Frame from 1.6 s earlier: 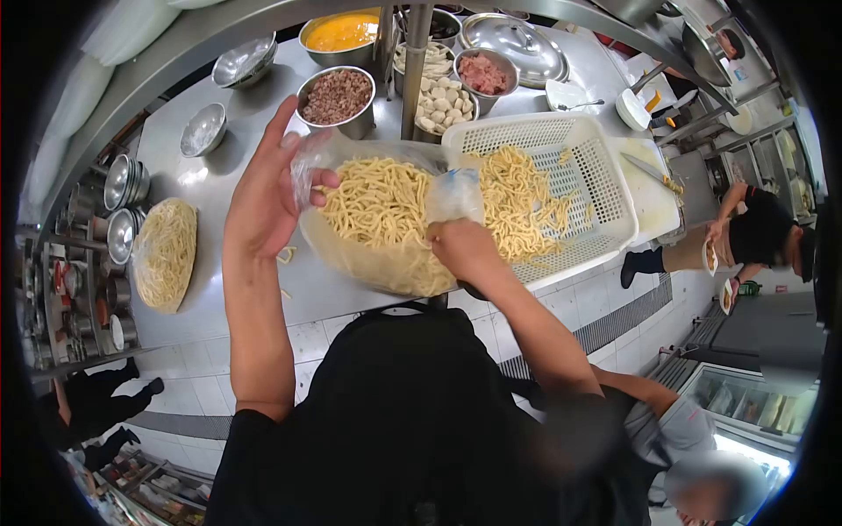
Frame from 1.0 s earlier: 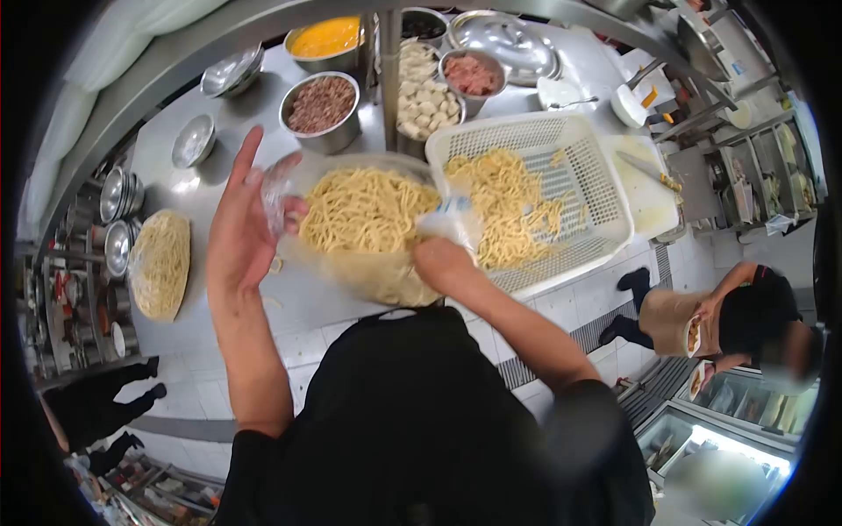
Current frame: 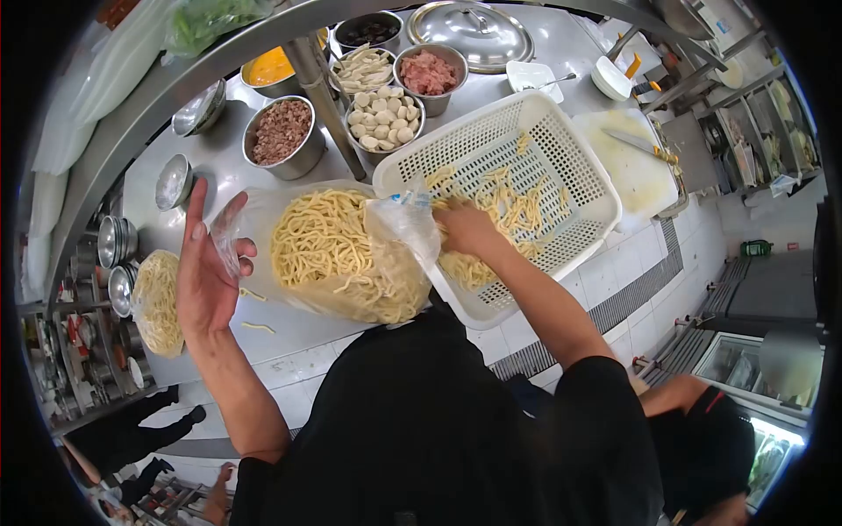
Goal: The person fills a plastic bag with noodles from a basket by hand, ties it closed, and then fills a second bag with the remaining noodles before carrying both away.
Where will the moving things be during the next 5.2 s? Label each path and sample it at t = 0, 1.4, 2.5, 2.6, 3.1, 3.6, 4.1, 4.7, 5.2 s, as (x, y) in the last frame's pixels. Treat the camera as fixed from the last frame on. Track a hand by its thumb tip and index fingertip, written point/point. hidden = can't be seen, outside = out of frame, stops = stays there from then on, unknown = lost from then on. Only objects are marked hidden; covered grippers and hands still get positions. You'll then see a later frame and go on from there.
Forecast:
clear noodle bag with blue print: (342, 252) (308, 275) (339, 266) (335, 269) (312, 285) (325, 291) (335, 274) stops
bunch of loose yellow noodles: (487, 224) (500, 233) (474, 254) (477, 246) (500, 121) (493, 202) (485, 271) stops
left hand: (198, 217)/(209, 179) (175, 231)/(190, 186) (186, 228)/(197, 184) (185, 227)/(198, 182) (199, 219)/(206, 170) (179, 221)/(186, 180) (184, 212)/(188, 172) (184, 216)/(187, 180) (183, 217)/(188, 181)
right hand: (441, 239)/(431, 212) (528, 257)/(522, 211) (467, 258)/(464, 238) (478, 237)/(477, 221) (482, 170)/(463, 135) (301, 203)/(303, 174) (687, 55)/(669, 67) (583, 136)/(586, 134) unknown

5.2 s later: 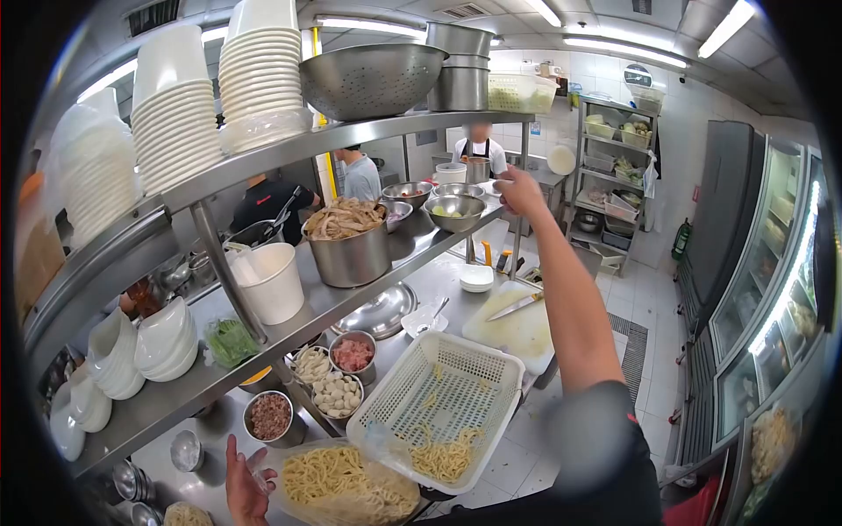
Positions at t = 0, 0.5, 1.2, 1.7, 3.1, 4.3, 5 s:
clear noodle bag with blue print: (345, 483) (339, 485) (338, 483) (318, 483) (333, 475) (316, 489) (339, 476)
black tray: hidden hidden hidden hidden hidden (412, 495) (437, 492)
bunch of loose yellow noodles: (443, 456) (439, 459) (440, 458) (373, 391) (432, 466) hidden hidden
left hand: (236, 452)/(229, 436) (237, 454)/(229, 437) (236, 457)/(229, 440) (244, 451)/(236, 434) (238, 450)/(232, 434) (216, 448)/(221, 430) (233, 466)/(232, 445)
right hand: (497, 182)/(500, 175) (436, 462)/(439, 436) (414, 451)/(412, 446) (391, 395)/(384, 389) (446, 476)/(434, 467) (385, 429)/(384, 423) (479, 459)/(472, 454)

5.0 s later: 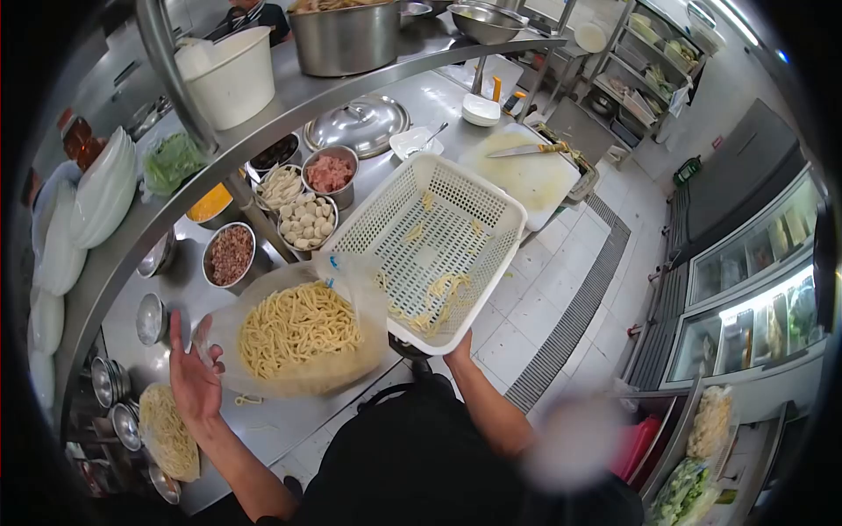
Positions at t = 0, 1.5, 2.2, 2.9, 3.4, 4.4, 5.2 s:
clear noodle bag with blue print: (303, 331) (315, 312) (333, 308) (329, 329) (330, 320) (344, 321) (343, 326)
white perforated plastic basket: (424, 250) (525, 158) stops
black tray: (408, 347) (494, 205) stops
left hand: (177, 338)/(177, 306) (183, 317)/(181, 301) (213, 293)/(222, 266) (194, 312)/(213, 289) (276, 271)/(267, 235) (314, 286)/(301, 278) (317, 289)/(320, 289)
right hand: (458, 314)/(451, 306) (572, 219)/(569, 215) (372, 201)/(371, 213) (344, 217)/(349, 222) (347, 241)/(342, 237) (347, 245)/(346, 259) (318, 259)/(312, 269)

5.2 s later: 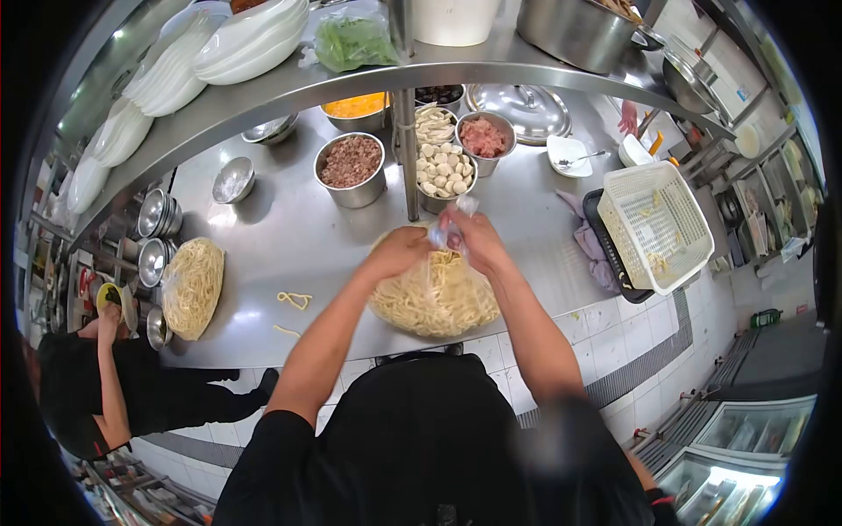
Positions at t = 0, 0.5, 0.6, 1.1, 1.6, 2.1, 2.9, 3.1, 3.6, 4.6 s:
left hand: (430, 240)/(431, 241) (405, 220)/(410, 223) (381, 224)/(385, 233) (433, 266)/(439, 240) (432, 231)/(434, 225) (422, 233)/(423, 235) (419, 239)/(432, 224) (418, 235)/(431, 228) (392, 218)/(398, 222) (420, 229)/(414, 239)
right hand: (447, 213)/(436, 219) (436, 241)/(449, 200) (457, 270)/(462, 236) (467, 261)/(461, 252) (465, 231)/(463, 226) (458, 227)/(456, 218) (437, 254)/(432, 238) (436, 249)/(427, 226) (433, 286)/(431, 272) (456, 262)/(459, 271)

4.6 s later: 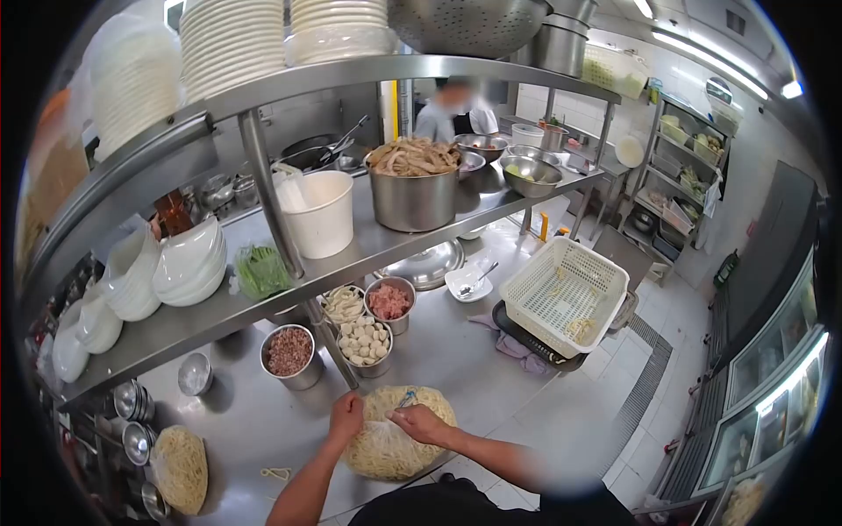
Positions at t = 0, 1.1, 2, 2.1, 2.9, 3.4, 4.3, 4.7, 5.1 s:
clear noodle bag with blue print: (397, 431) (399, 417) (404, 427) (405, 427) (392, 430) (383, 435) (379, 430) (386, 427) (395, 431)
left hand: (358, 395)/(356, 403) (378, 421)/(377, 418) (373, 415)/(376, 413) (374, 414)/(378, 412) (371, 416)/(367, 413) (331, 464)/(327, 458) (169, 476)/(161, 475) (170, 464)/(164, 467) (150, 442)/(155, 444)
right hand: (391, 412)/(399, 417) (381, 406)/(376, 408) (388, 419)/(383, 417) (392, 420)/(386, 416) (421, 442)/(410, 437) (386, 433)/(376, 419) (383, 432)/(375, 419) (383, 433)/(383, 422) (382, 432)/(382, 421)

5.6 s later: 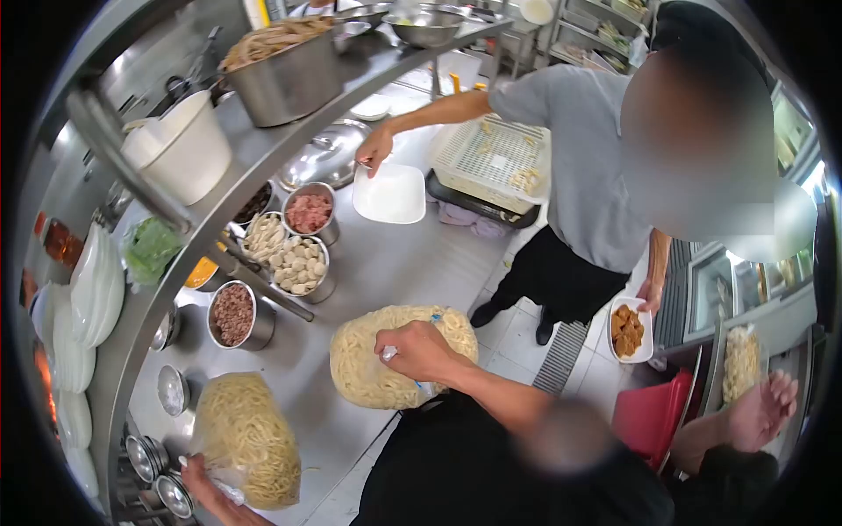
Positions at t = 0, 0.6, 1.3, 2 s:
clear noodle bag with blue print: (401, 356) (553, 302) (627, 213) (669, 210)
clear plastic bag of noodles: (246, 438) (413, 320) (601, 82) (661, 73)
left hand: (193, 455)/(192, 448) (317, 336)/(311, 330) (504, 60)/(494, 55) (611, 54)/(606, 48)
right hand: (385, 350)/(382, 348) (551, 294)/(548, 288) (641, 213)/(640, 211) (676, 209)/(676, 208)

